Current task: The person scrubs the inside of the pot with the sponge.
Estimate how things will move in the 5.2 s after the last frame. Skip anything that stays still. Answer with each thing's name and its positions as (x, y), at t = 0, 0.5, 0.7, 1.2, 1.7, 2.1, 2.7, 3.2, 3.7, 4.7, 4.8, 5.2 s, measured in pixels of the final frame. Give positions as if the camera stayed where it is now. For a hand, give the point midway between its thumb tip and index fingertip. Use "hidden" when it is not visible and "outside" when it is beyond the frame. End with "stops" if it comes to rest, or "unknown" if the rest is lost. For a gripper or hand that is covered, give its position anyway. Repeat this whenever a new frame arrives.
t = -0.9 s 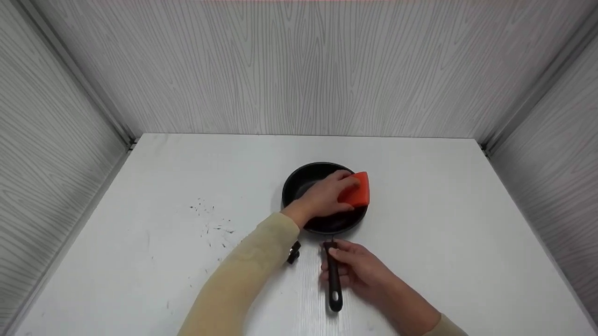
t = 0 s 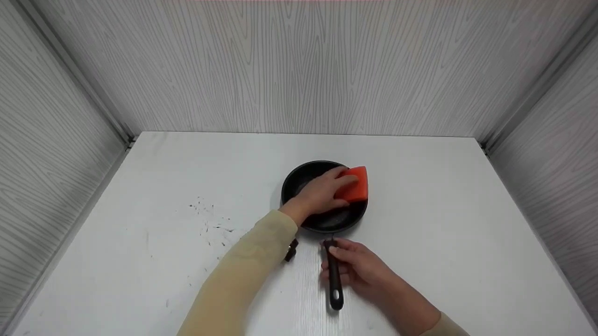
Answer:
orange sponge: (353, 184) (349, 181) (347, 180) (342, 178) (340, 176) (333, 174) (323, 170) (316, 170) (309, 171) (299, 178) (298, 179) hidden
left hand: (350, 186) (346, 182) (343, 181) (338, 178) (333, 178) (326, 174) (315, 172) (307, 172) (300, 174) (293, 180) (292, 181) unknown

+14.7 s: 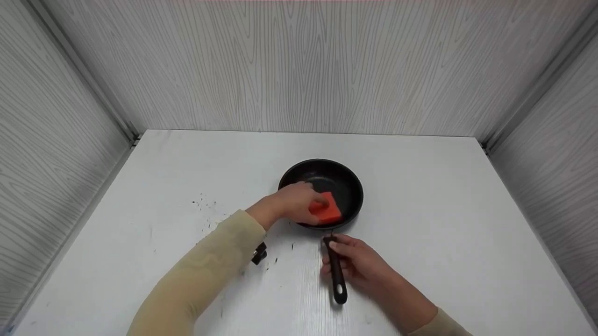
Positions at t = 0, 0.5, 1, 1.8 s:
orange sponge: (325, 208) (330, 209) (335, 205) (338, 195)
left hand: (320, 208) (325, 209) (329, 204) (334, 196)

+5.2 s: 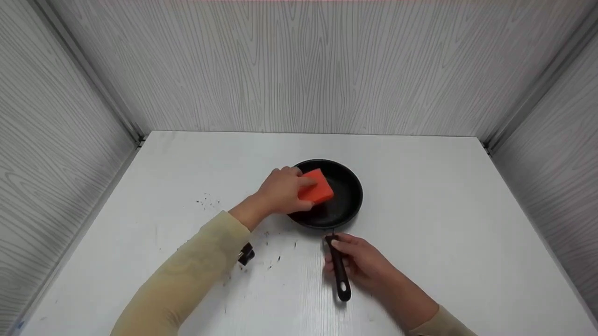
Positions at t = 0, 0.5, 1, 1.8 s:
orange sponge: (315, 188) (289, 183) (267, 183) (258, 201)
left hand: (311, 187) (284, 183) (261, 183) (256, 200)

